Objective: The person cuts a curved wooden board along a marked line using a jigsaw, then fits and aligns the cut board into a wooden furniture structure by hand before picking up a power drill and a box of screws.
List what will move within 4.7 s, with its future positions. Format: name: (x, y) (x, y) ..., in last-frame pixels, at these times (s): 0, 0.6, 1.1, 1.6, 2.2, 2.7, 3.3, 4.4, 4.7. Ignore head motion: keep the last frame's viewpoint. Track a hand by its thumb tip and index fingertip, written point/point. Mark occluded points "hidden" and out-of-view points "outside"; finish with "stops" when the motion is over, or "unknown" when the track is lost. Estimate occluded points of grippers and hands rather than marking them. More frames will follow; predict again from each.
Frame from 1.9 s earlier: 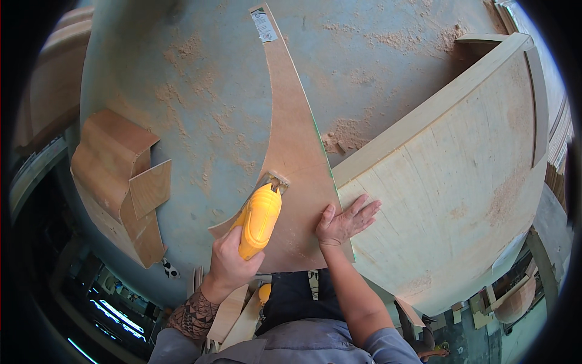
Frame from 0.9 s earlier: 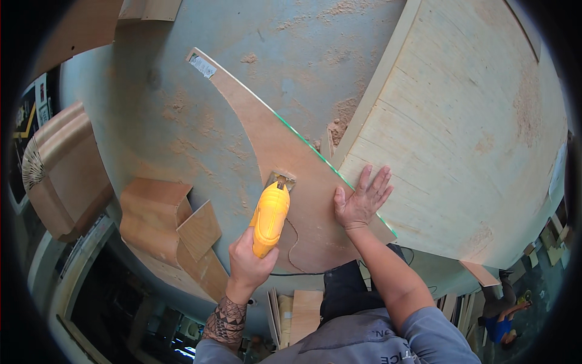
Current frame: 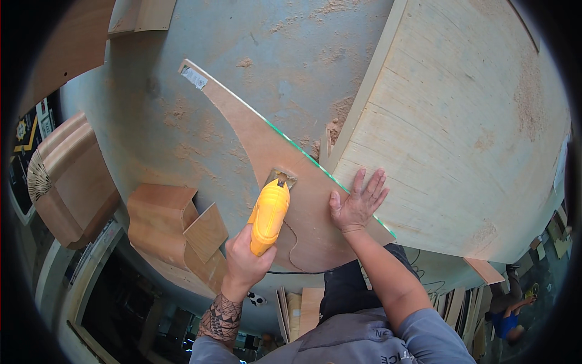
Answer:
yellow jigsaw: (269, 214) (276, 210) (282, 205) (289, 201) (296, 198) (304, 195) (332, 213) (244, 298) (257, 311)
wavy-edged plywood panel: (320, 220) (325, 224) (325, 224) (324, 225) (324, 223) (324, 222) (329, 227) (321, 219) (411, 265)
tapered curved plywood strip: (247, 127) (259, 131) (264, 131) (269, 131) (274, 132) (277, 134) (324, 252) stops
left hand: (272, 239)/(266, 229) (272, 235)/(267, 223) (275, 231)/(272, 216) (279, 230)/(273, 216) (282, 226)/(275, 212) (287, 222)/(279, 210) (295, 208)/(289, 198) (233, 277)/(235, 275) (249, 273)/(248, 264)
right hand: (333, 191)/(365, 168) (331, 190)/(362, 168) (330, 191)/(360, 169) (329, 192)/(359, 169) (329, 191)/(358, 168) (327, 191)/(357, 168) (329, 186)/(358, 162) (333, 229)/(342, 218) (440, 279)/(444, 266)

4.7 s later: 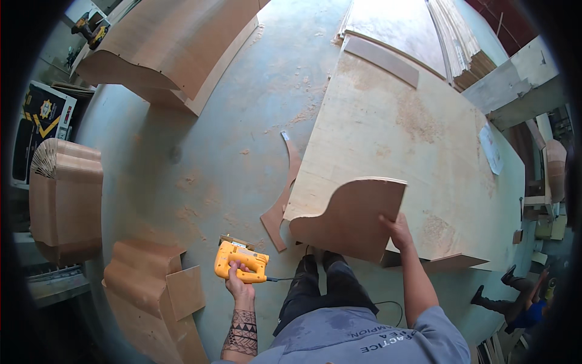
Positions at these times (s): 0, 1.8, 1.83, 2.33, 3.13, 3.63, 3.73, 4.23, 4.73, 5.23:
yellow jigsaw: (240, 260) (322, 226) (322, 226) (322, 226) hidden hidden hidden hidden hidden hidden
wavy-edged plywood panel: (353, 218) (243, 216) (225, 221) (147, 212) (94, 172) (66, 185) (63, 184) (57, 189) (57, 235) (52, 258)
left hand: (233, 264)/(232, 260) (240, 307)/(244, 308) (233, 309)/(238, 309) (171, 295)/(170, 293) (147, 269)/(150, 271) (149, 272)/(152, 275) (132, 262)/(136, 264) (59, 216)/(66, 214) (59, 252)/(61, 251) (52, 274)/(54, 273)
right hand: (379, 219)/(379, 215) (301, 202)/(273, 194) (281, 199)/(259, 191) (152, 177)/(163, 161) (93, 129)/(100, 132) (62, 158)/(71, 157) (61, 156)/(69, 154) (58, 158)/(62, 159) (59, 197)/(56, 183) (53, 227)/(54, 226)

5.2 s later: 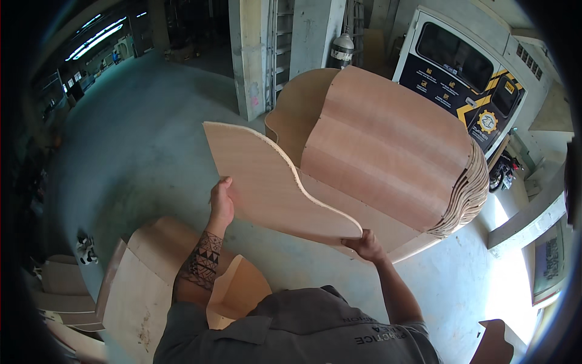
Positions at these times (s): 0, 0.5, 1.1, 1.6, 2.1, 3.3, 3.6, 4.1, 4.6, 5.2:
wavy-edged plywood panel: (271, 191) (296, 114) (329, 119) (335, 131) (321, 138) (276, 109) (312, 114) (344, 141) (334, 122) (310, 114)
left hand: (229, 177)/(233, 176) (299, 119)/(294, 107) (322, 133)/(323, 128) (328, 133)/(332, 125) (313, 117)/(320, 112) (271, 101)/(280, 108) (300, 103)/(307, 105) (310, 82)/(318, 78) (350, 90)/(362, 82) (309, 82)/(315, 79)
right hand: (343, 244)/(345, 235) (289, 178)/(299, 162) (293, 189)/(295, 198) (302, 188)/(302, 198) (283, 201)/(286, 204) (266, 133)/(280, 123) (289, 160)/(295, 160) (315, 172)/(326, 174) (316, 169)/(325, 177) (301, 165)/(310, 170)

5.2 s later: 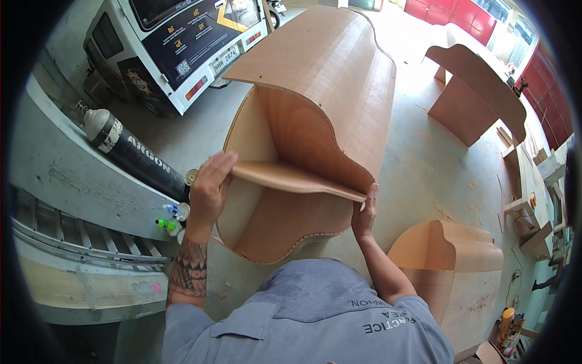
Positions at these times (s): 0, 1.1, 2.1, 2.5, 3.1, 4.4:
wavy-edged plywood panel: (296, 179) (286, 193) (280, 192) (280, 193) (284, 193) (281, 185)
left hand: (229, 173)/(235, 155) (219, 203)/(224, 188) (212, 193)/(217, 186) (213, 195)/(216, 189) (216, 195)/(219, 189) (197, 182)/(204, 177)
right hand: (357, 197)/(374, 183) (349, 213)/(366, 194) (361, 201)/(362, 199) (361, 203)/(370, 201) (361, 203)/(371, 201) (364, 320)/(360, 325)

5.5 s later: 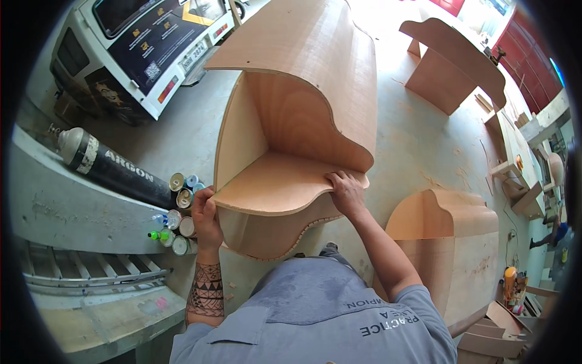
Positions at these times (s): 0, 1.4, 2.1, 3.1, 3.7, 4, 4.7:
left hand: (212, 200)/(215, 194) (192, 202)/(200, 191) (195, 196)/(200, 188) (199, 193)/(206, 186) (200, 195)/(205, 188) (200, 198)/(204, 190) (216, 197)/(217, 189)
right hand: (334, 190)/(331, 177) (326, 184)/(325, 182) (344, 228)/(373, 211) (356, 234)/(361, 234) (360, 278)/(360, 284) (359, 283)/(358, 286) (364, 265)/(362, 267)

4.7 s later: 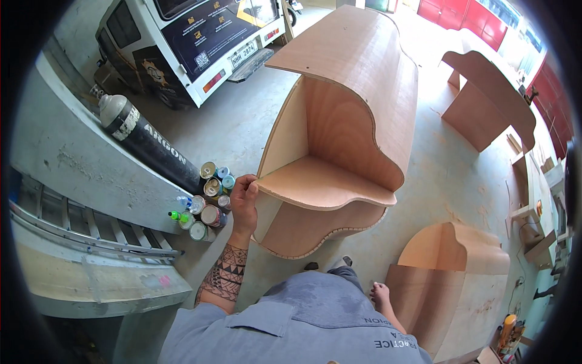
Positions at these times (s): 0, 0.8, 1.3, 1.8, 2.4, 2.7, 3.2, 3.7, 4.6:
wavy-edged plywood panel: (320, 185) (316, 185) (323, 169) (344, 132) (345, 133) (325, 176) (318, 196) (314, 194) (313, 198)
left hand: (253, 184)/(254, 178) (260, 184)/(260, 178) (259, 163)/(256, 156) (270, 169)/(265, 163) (270, 171)/(264, 167) (239, 192)/(248, 174) (256, 213)/(244, 194) (257, 211)/(238, 188) (256, 213)/(255, 195)
right hand: (374, 282)/(372, 284) (386, 231)/(403, 215) (360, 186)/(364, 166) (371, 157)/(388, 134) (373, 160)/(392, 139) (365, 192)/(369, 176) (352, 213)/(350, 198) (353, 213)/(351, 198) (362, 212)/(359, 193)

